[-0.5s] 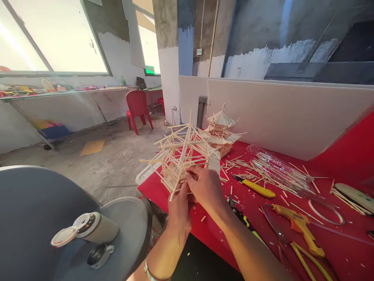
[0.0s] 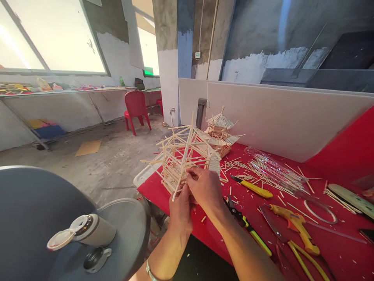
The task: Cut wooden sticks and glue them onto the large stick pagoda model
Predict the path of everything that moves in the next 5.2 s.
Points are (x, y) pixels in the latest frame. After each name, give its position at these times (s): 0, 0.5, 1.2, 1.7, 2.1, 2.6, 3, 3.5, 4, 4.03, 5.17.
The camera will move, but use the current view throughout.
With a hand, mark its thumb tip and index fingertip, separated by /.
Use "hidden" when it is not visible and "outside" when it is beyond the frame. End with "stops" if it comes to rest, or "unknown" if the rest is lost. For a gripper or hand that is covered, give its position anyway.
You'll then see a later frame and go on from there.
short wooden stick: hidden hidden (225, 216) (241, 203) (241, 203) (252, 208) (255, 212) (258, 215) (262, 215) (262, 215) (265, 225)
scissors with red and yellow handles: (285, 243) (285, 243) (285, 243) (285, 238) (287, 244) (275, 249) (273, 249) (277, 250) (278, 250) (278, 250) (282, 256)
left hand: (190, 182)/(190, 186) (189, 187)/(190, 191) (230, 220)/(226, 218) (245, 212)/(241, 215) (243, 210)/(239, 216) (253, 217)/(247, 222) (254, 222)/(248, 220) (258, 224)/(254, 230) (264, 226)/(257, 238) (264, 226)/(256, 239) (267, 235)/(257, 252)
right hand: (189, 174)/(185, 171) (189, 177)/(184, 173) (232, 212)/(223, 203) (305, 276)/(294, 243) (300, 270)/(291, 232) (267, 261)/(259, 232) (264, 260)/(254, 226) (267, 260)/(254, 227) (268, 261)/(256, 229) (267, 260)/(256, 229) (268, 267)/(259, 235)

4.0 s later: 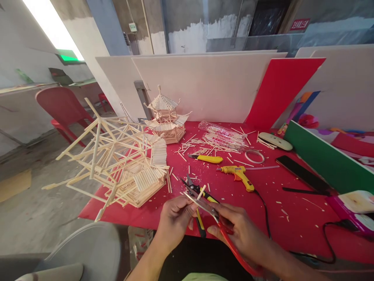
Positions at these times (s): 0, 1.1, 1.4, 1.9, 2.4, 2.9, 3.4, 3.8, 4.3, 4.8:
short wooden stick: (201, 193) (206, 200) (191, 190) (183, 195) (182, 206) (179, 205) (171, 199) (179, 200) (186, 204) (184, 209)
scissors with red and yellow handles: (217, 216) (220, 220) (231, 215) (237, 202) (235, 200) (235, 200) (235, 200) (235, 200) (236, 203) (243, 205)
left hand: (200, 203)/(199, 217) (205, 209)/(202, 228) (194, 201)/(194, 209) (184, 203)/(182, 217) (181, 210)/(182, 223) (177, 207)/(179, 219) (171, 202)/(174, 203) (181, 204)/(180, 200) (188, 208)/(187, 205) (188, 213)/(185, 209)
right hand: (211, 230)/(204, 204) (213, 234)/(207, 208) (226, 225)/(221, 200) (237, 205)/(234, 191) (187, 203)/(180, 196) (186, 199)/(191, 206) (184, 193)/(177, 182) (246, 184)/(248, 179) (251, 221)/(238, 196) (240, 206)/(241, 188)

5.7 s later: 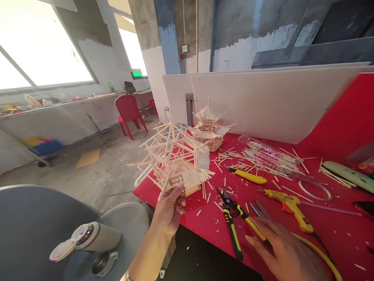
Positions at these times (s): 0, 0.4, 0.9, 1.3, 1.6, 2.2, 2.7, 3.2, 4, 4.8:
short wooden stick: (182, 181) (182, 179) (182, 177) (182, 178) (182, 177) (185, 198) (223, 216) (229, 221) (231, 226) (234, 227)
scissors with red and yellow handles: (270, 226) (272, 218) (272, 218) (272, 218) (272, 218) (282, 225) (294, 231) (265, 236) (270, 243) (272, 244)
left hand: (184, 184)/(182, 191) (185, 180)/(183, 189) (186, 179)/(183, 188) (186, 179)/(183, 188) (186, 178)/(183, 187) (190, 198)/(186, 204) (224, 219)/(222, 218) (233, 226)/(231, 233) (231, 229)/(231, 241) (233, 228)/(234, 237)
right hand: (252, 234)/(251, 219) (253, 234)/(251, 220) (212, 217)/(204, 204) (210, 218)/(202, 207) (246, 204)/(241, 195) (282, 231)/(282, 221) (294, 248)/(290, 222) (246, 256)/(247, 224) (249, 268)/(250, 228) (249, 264)/(251, 229)

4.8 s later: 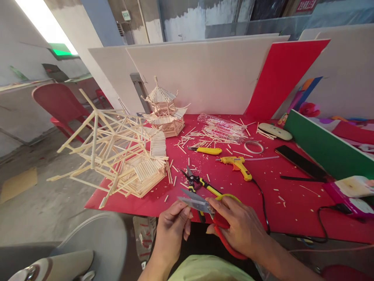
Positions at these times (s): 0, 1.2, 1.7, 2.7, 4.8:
short wooden stick: (191, 205) (194, 201) (190, 206) (188, 210) (131, 178)
scissors with red and yellow handles: (213, 211) (220, 208) (218, 215) (214, 224) (206, 198)
yellow hot glue gun: (237, 162) (237, 162) (237, 162) (237, 162) (194, 164)
left hand: (190, 207)/(193, 214) (194, 205)/(195, 201) (191, 206)/(193, 212) (186, 211)/(190, 210) (133, 177)/(132, 187)
right hand: (209, 229)/(207, 200) (216, 214)/(214, 195) (215, 233)/(209, 204) (207, 240)/(205, 227) (188, 182)/(187, 170)

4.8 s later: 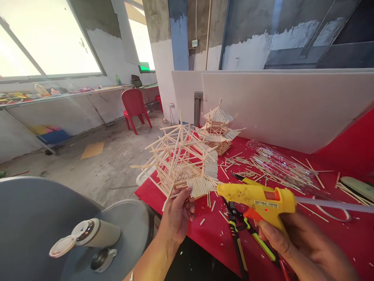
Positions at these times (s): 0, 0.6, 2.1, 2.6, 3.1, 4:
short wooden stick: (189, 186) (189, 186) (182, 192) stops
yellow hot glue gun: (266, 203) (231, 188) (208, 181) (207, 181) (207, 181) (213, 188)
left hand: (193, 187)/(187, 195) (194, 187)/(189, 190) (186, 198)/(185, 201) stops
right hand: (265, 226)/(255, 207) (236, 203)/(233, 191) (214, 188)/(219, 185) (214, 188)/(218, 185) (213, 188)/(219, 182) (219, 193)/(224, 187)

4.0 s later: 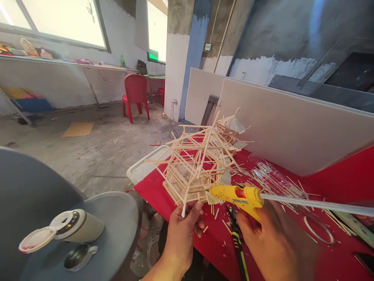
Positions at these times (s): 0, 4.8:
short wooden stick: (199, 197) (210, 192)
yellow hot glue gun: (243, 197) (348, 273)
left hand: (203, 202)/(201, 205) (217, 198)/(204, 195)
right hand: (246, 204)/(250, 198) (293, 254)/(291, 245)

